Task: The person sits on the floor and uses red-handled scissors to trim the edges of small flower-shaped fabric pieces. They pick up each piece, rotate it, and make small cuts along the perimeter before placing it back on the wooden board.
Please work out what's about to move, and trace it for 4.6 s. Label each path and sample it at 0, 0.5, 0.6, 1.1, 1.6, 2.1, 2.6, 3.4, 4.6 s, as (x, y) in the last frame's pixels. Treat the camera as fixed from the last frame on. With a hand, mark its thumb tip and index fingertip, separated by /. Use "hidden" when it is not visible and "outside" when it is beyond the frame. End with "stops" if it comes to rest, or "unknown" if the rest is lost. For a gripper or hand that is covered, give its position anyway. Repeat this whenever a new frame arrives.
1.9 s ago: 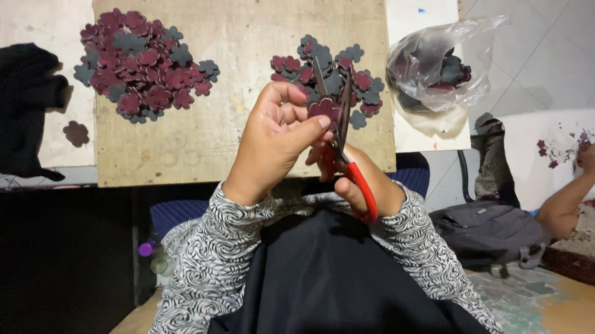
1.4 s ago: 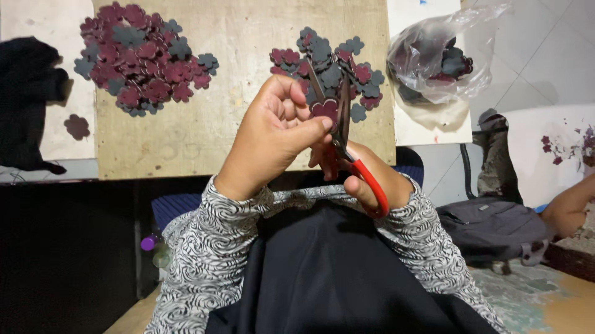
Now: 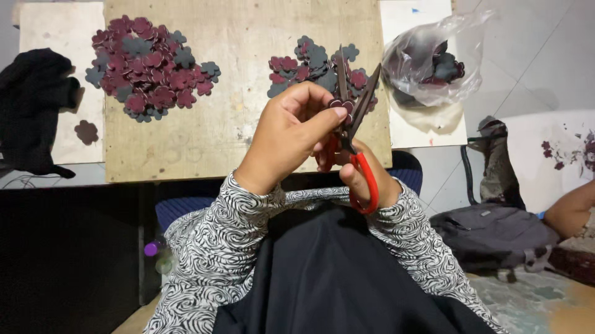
red-handled scissors: (346, 141) (344, 144) (343, 143) (342, 136) (333, 140) (338, 139) (341, 139) (339, 142) (335, 144)
maroon fabric flower piece: (341, 110) (339, 118) (338, 119) (320, 107) (317, 96) (322, 99) (326, 95) (326, 103) (315, 95)
left hand: (340, 109)/(335, 107) (333, 115)/(331, 117) (332, 116)/(330, 117) (318, 104)/(318, 99) (316, 98)/(315, 92) (317, 104)/(316, 95) (320, 99)/(316, 95) (320, 107)/(314, 99) (310, 103)/(307, 95)
right hand: (348, 172)/(316, 148) (343, 174)/(316, 154) (342, 173)/(316, 155) (341, 167)/(315, 144) (326, 166)/(305, 154) (331, 169)/(312, 151) (332, 172)/(309, 141) (353, 167)/(306, 156) (340, 174)/(303, 155)

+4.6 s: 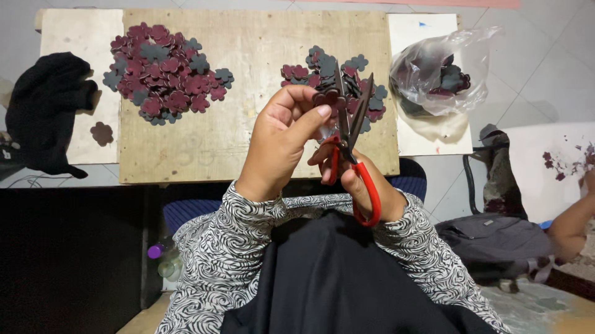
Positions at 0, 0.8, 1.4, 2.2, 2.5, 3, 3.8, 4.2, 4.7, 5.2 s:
maroon fabric flower piece: (327, 101) (336, 112) (336, 113) (343, 122) (342, 128) (343, 130) (338, 128) (334, 128) (330, 126) (322, 119)
left hand: (322, 109)/(320, 101) (331, 119)/(321, 99) (331, 118)/(324, 104) (338, 124)/(335, 118) (339, 127)/(335, 124) (338, 129)/(330, 132) (334, 126)/(328, 129) (330, 124)/(325, 125) (326, 120)/(321, 121) (320, 114)/(317, 116)
right hand: (352, 178)/(313, 160) (347, 179)/(316, 146) (351, 174)/(319, 144) (363, 179)/(322, 162) (360, 181)/(322, 161) (356, 178)/(323, 164) (354, 175)/(330, 173) (351, 175)/(334, 174) stops

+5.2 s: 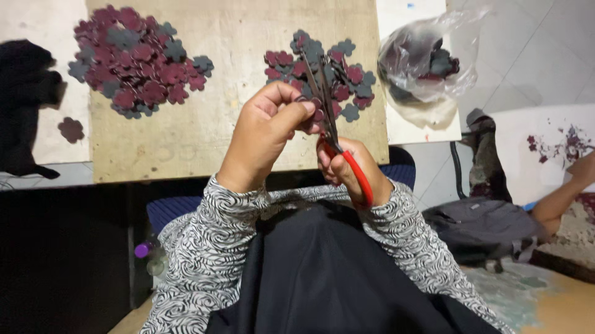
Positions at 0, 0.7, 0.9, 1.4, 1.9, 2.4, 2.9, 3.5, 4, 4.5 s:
maroon fabric flower piece: (310, 109) (298, 101) (295, 100) (304, 101) (308, 103) (310, 102) stops
left hand: (308, 104)/(304, 107) (300, 102)/(294, 94) (298, 101)/(294, 94) (308, 104)/(303, 95) (311, 108)/(304, 99) (313, 108)/(305, 99) (312, 104)/(304, 99) (320, 106)/(310, 100) (318, 105)/(309, 99) (312, 103)/(307, 94)
right hand: (339, 163)/(327, 167) (328, 159)/(325, 168) (327, 159)/(325, 170) (338, 161)/(317, 166) (337, 160)/(317, 166) (337, 168)/(310, 162) (336, 174)/(306, 148) (339, 170)/(313, 152) (340, 167)/(318, 156) (339, 169)/(321, 161)

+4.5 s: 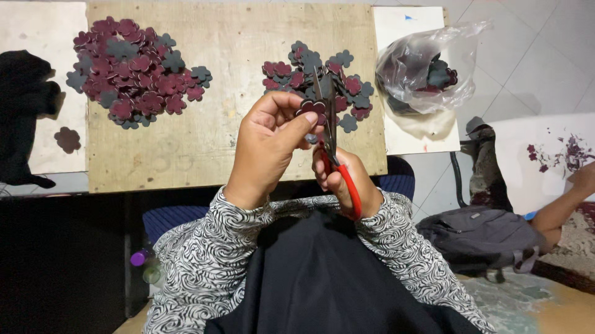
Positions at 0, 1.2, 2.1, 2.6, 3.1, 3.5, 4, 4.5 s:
maroon fabric flower piece: (311, 112) (308, 111) (308, 119) (312, 116) (315, 117) (310, 119) (324, 131) (328, 134)
left hand: (309, 114)/(305, 105) (304, 115)/(285, 82) (304, 120)/(280, 82) (306, 119)/(281, 84) (309, 119)/(285, 88) (304, 118)/(281, 86) (318, 131)/(312, 124) (325, 135)/(322, 132)
right hand: (337, 181)/(318, 171) (339, 183)/(319, 177) (342, 184)/(318, 180) (336, 188)/(308, 172) (336, 186)/(313, 170) (341, 182)/(320, 179) (345, 193)/(308, 170) (348, 193)/(308, 163)

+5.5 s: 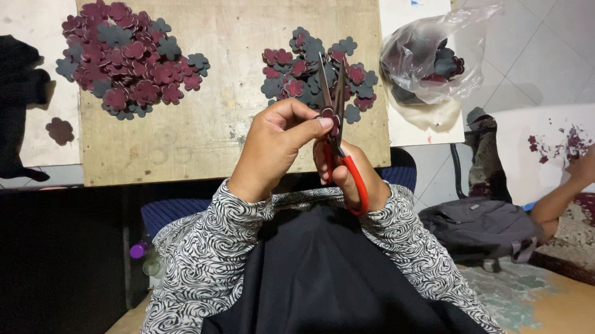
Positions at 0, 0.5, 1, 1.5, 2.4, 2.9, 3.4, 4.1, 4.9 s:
red-handled scissors: (336, 145) (335, 144) (332, 143) (329, 145) (321, 148) (321, 146) (323, 148) (323, 150) (321, 153)
maroon fabric flower piece: (329, 121) (325, 119) (317, 116) (306, 113) (285, 94) (302, 104) (304, 104) (298, 107) (293, 112)
left hand: (324, 122)/(320, 123) (320, 118)/(318, 121) (313, 113)/(309, 114) (302, 108)/(298, 109) (285, 99)/(288, 90) (305, 111)/(295, 90) (307, 112)/(295, 90) (302, 113)/(286, 93) (292, 111)/(278, 93)
right hand: (344, 174)/(321, 167) (345, 172)/(323, 166) (340, 168)/(323, 166) (334, 169)/(324, 169) (322, 174)/(304, 163) (322, 177)/(305, 162) (327, 173)/(308, 166) (335, 174)/(317, 174) (335, 176)/(319, 180)

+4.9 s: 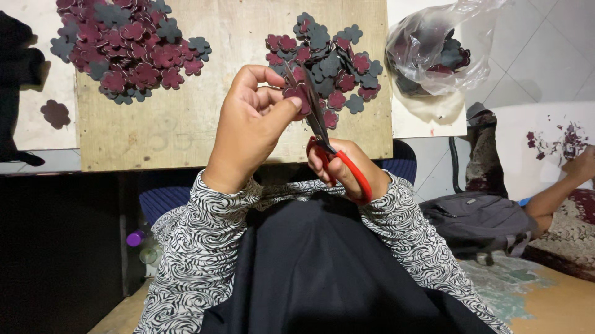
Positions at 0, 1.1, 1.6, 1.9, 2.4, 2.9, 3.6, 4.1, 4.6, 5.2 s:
maroon fabric flower piece: (297, 100) (316, 111) (324, 119) (325, 121) (324, 121) (326, 126) (326, 122) (323, 117) (318, 114) (316, 112)
left hand: (297, 99)/(282, 81) (313, 110)/(307, 103) (323, 118)/(317, 113) (323, 119)/(318, 118) (322, 119)/(319, 116) (321, 120)/(319, 120) (320, 118)/(316, 121) (319, 113)/(313, 112) (312, 110)/(311, 105) (312, 107)/(313, 106)
right hand: (339, 166)/(321, 170) (340, 175)/(312, 165) (343, 182)/(306, 157) (345, 182)/(307, 158) (346, 180)/(310, 160) (343, 178)/(312, 160) (344, 171)/(315, 161) (341, 165)/(317, 159) (341, 164)/(318, 160) (336, 165)/(313, 159)

